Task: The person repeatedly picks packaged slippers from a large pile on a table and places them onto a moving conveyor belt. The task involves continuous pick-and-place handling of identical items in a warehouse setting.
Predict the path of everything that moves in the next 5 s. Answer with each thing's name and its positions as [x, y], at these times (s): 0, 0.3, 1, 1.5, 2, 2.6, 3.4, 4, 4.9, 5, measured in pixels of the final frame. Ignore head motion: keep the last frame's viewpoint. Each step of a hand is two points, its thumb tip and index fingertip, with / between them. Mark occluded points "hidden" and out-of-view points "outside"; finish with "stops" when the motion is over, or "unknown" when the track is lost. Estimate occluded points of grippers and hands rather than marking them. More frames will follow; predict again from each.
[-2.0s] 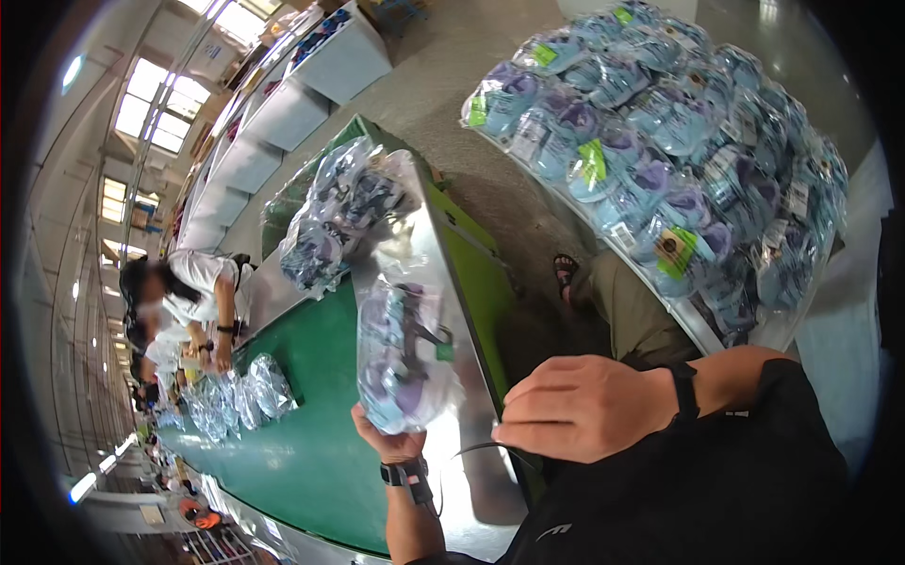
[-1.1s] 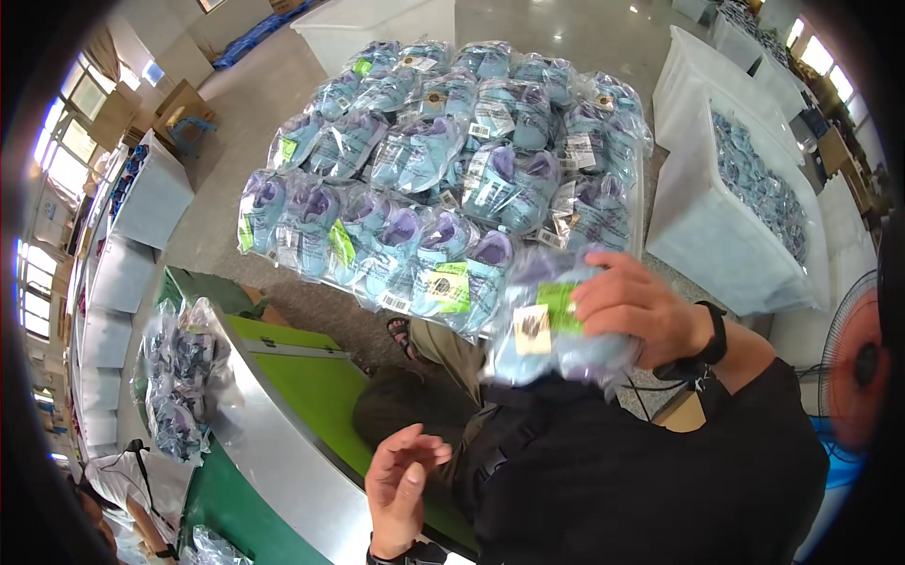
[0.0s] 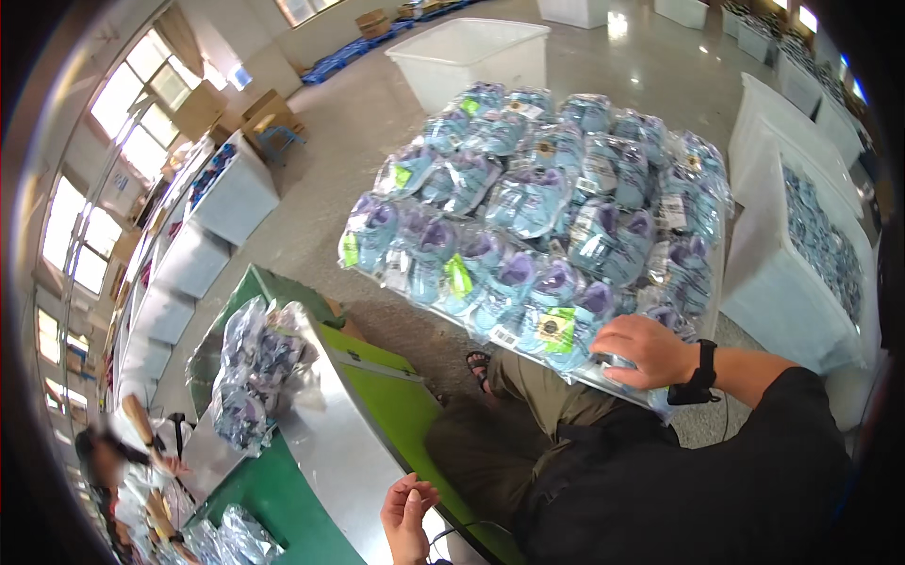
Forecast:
bagged pair of blue slippers: [250, 535] [250, 535] [246, 530] [255, 522] [264, 514] [328, 521] [503, 400] [671, 122] [699, 138] [699, 138]
left hand: [413, 492]/[416, 477] [364, 498]/[365, 486] [268, 529]/[260, 536] [257, 531]/[244, 546] [296, 533]/[280, 540] [323, 541]/[307, 535] [440, 438]/[464, 422] [420, 459]/[407, 436] [379, 495]/[376, 479] [371, 500]/[368, 486]
right hand: [613, 373]/[599, 349] [578, 399]/[560, 377] [502, 442]/[478, 430] [491, 439]/[477, 430] [517, 449]/[506, 436] [517, 471]/[491, 462] [511, 460]/[487, 442] [687, 145]/[697, 115] [645, 193]/[645, 177] [610, 239]/[602, 219]

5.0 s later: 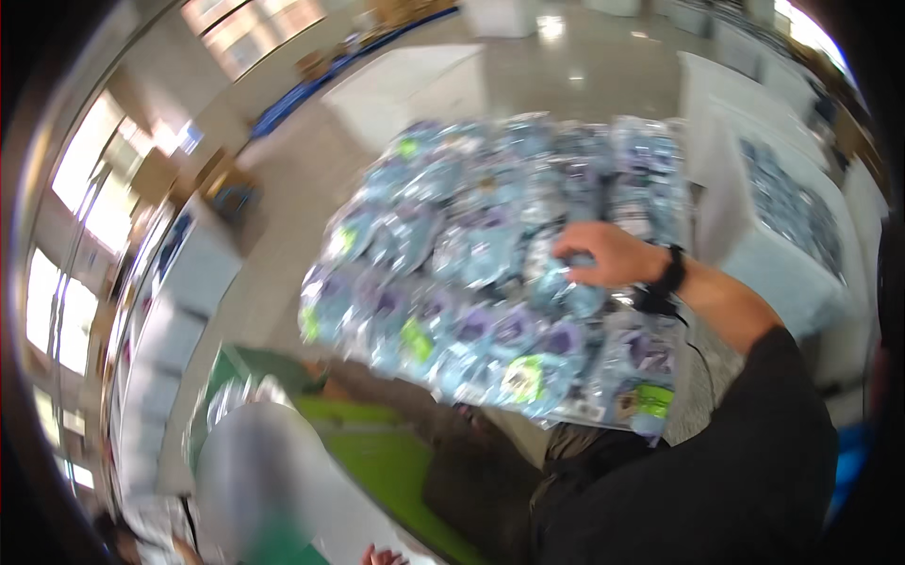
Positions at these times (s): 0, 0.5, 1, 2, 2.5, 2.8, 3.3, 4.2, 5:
bagged pair of blue slippers: outside outside outside outside outside [359, 488] [571, 105] hidden hidden
left hand: [377, 557]/[371, 544] outside outside outside outside/[363, 535] [365, 557]/[389, 516] [376, 554]/[389, 532] outside outside
right hand: [574, 279]/[564, 258] [529, 426]/[503, 414] [492, 443]/[467, 435] [447, 530]/[413, 525] outside [426, 427]/[376, 368] [568, 119]/[573, 95] [550, 184]/[530, 169] [454, 375]/[418, 364]

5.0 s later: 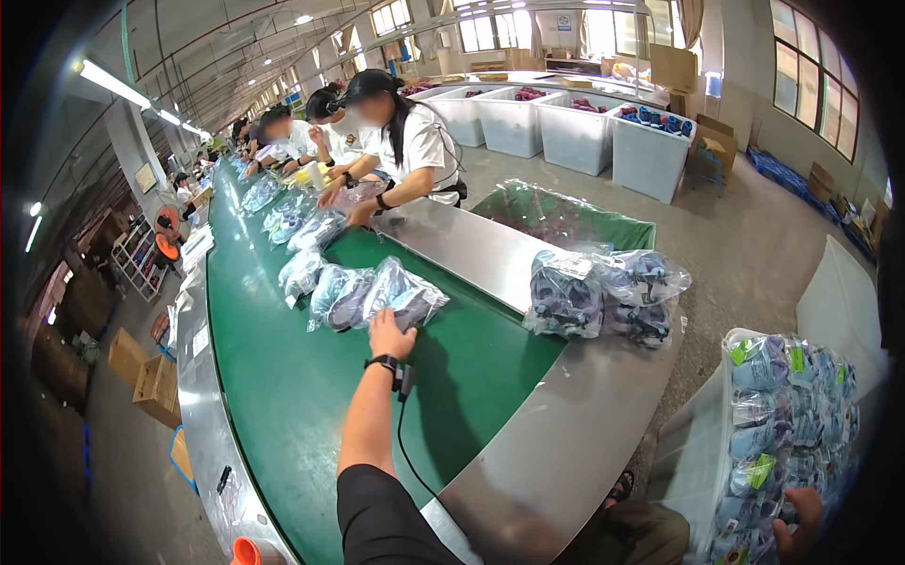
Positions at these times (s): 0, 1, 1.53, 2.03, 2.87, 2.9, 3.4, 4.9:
bagged pair of blue slippers: [404, 297] [550, 424] [709, 541] hidden hidden hidden hidden hidden
bagged pair of blue slippers: [341, 297] [341, 297] [341, 297] [341, 297] [341, 297] [341, 297] [341, 297] [509, 395]
left hand: [412, 330]/[387, 306] [471, 393]/[514, 392] [616, 493]/[631, 501] [574, 474]/[594, 481] [504, 478]/[526, 480] [507, 476]/[527, 479] [441, 395]/[434, 386] [442, 395]/[479, 386]
right hand: [783, 520]/[791, 494] outside/[751, 525] [736, 549]/[749, 526] unknown

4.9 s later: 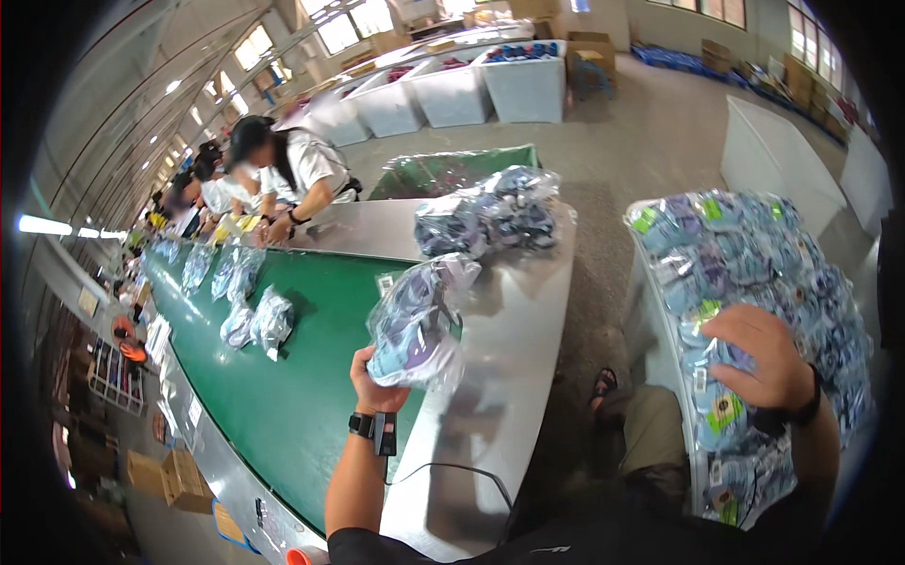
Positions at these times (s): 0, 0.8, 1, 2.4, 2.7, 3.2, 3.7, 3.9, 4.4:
bagged pair of blue slippers: [419, 325] [644, 391] [700, 325] hidden hidden hidden hidden hidden hidden
left hand: [371, 346]/[396, 328] [507, 380]/[529, 376] [541, 351]/[584, 356] [493, 411]/[501, 406] [453, 408]/[463, 393] [438, 404]/[453, 389] [554, 386]/[566, 364] [553, 378]/[572, 362] [586, 368]/[614, 357]
right hand: [721, 371]/[714, 333] [679, 378]/[676, 349] [726, 321]/[725, 306] [751, 256]/[744, 232] [670, 310]/[643, 287] [521, 346]/[513, 339] [526, 305]/[517, 304] [535, 301]/[529, 300] [544, 310]/[538, 310]

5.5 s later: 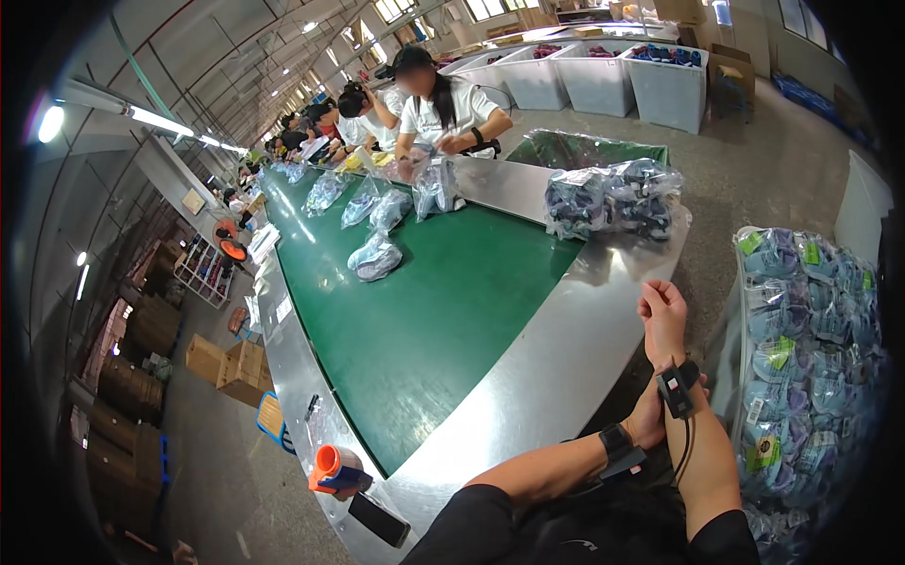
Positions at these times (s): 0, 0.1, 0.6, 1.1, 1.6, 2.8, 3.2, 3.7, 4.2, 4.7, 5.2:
bagged pair of blue slippers: [434, 188] [434, 188] [434, 188] [434, 188] [434, 188] [434, 188] [434, 188] [508, 283] [532, 268] [657, 350] [850, 232]
left hand: [666, 359]/[696, 370] [666, 359]/[697, 370] [677, 366]/[707, 378] [658, 364]/[682, 372] [541, 330]/[543, 329] [416, 241]/[411, 235] [438, 254]/[417, 247] [458, 293]/[453, 289] [485, 274]/[502, 279] [560, 331]/[580, 337] [566, 356]/[565, 353]
right hand: [646, 286]/[649, 284] [647, 285]/[650, 283] [665, 279]/[656, 284] [657, 286]/[648, 292] [624, 313]/[622, 316] [595, 323]/[599, 328] [593, 319]/[597, 323] [605, 318]/[606, 323] [604, 313]/[608, 297] [657, 366]/[659, 331] [859, 257]/[869, 235]

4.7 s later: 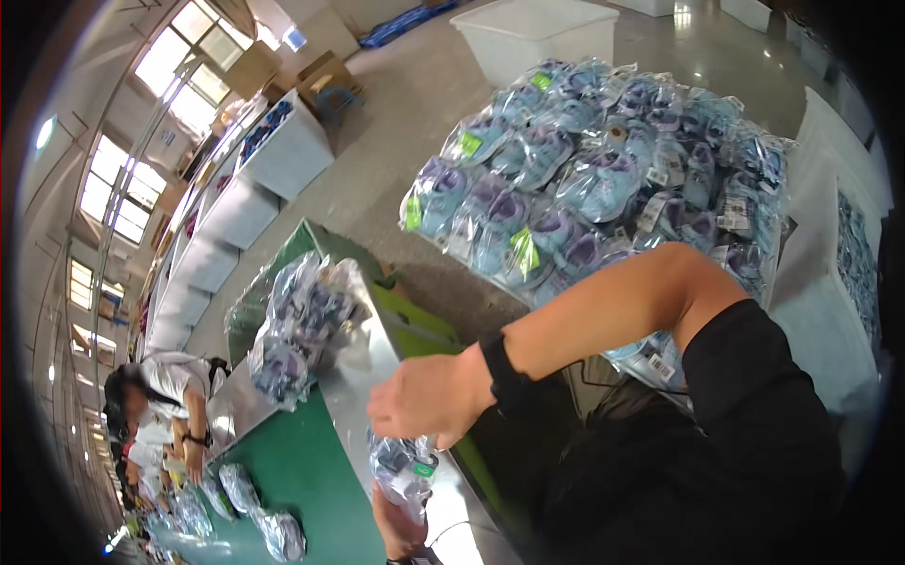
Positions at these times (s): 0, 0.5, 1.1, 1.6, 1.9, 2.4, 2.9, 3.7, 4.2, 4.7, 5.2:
bagged pair of blue slippers: [403, 459] [475, 100] [540, 83] hidden hidden hidden hidden hidden [546, 69] stops
bagged pair of blue slippers: [281, 535] [281, 535] [281, 535] [281, 535] [281, 535] [288, 536] [338, 558] [349, 486] [460, 403] [483, 106] [508, 92]
left hand: [367, 482]/[386, 460] [407, 464]/[406, 461] [406, 481]/[405, 478] [404, 467]/[403, 460] [352, 512]/[341, 512] [326, 526]/[301, 532] outside [345, 519]/[347, 495] [417, 477]/[422, 457] [421, 470]/[413, 461] [423, 471]/[416, 464]
right hand: [436, 437]/[400, 423] [503, 95]/[496, 64] [541, 106]/[544, 91] [551, 194]/[530, 176] [582, 310]/[552, 287] [578, 323]/[554, 310] [549, 350]/[519, 337] [444, 436]/[432, 421] [456, 379]/[451, 366] [501, 81]/[501, 89] [512, 139]/[521, 144]

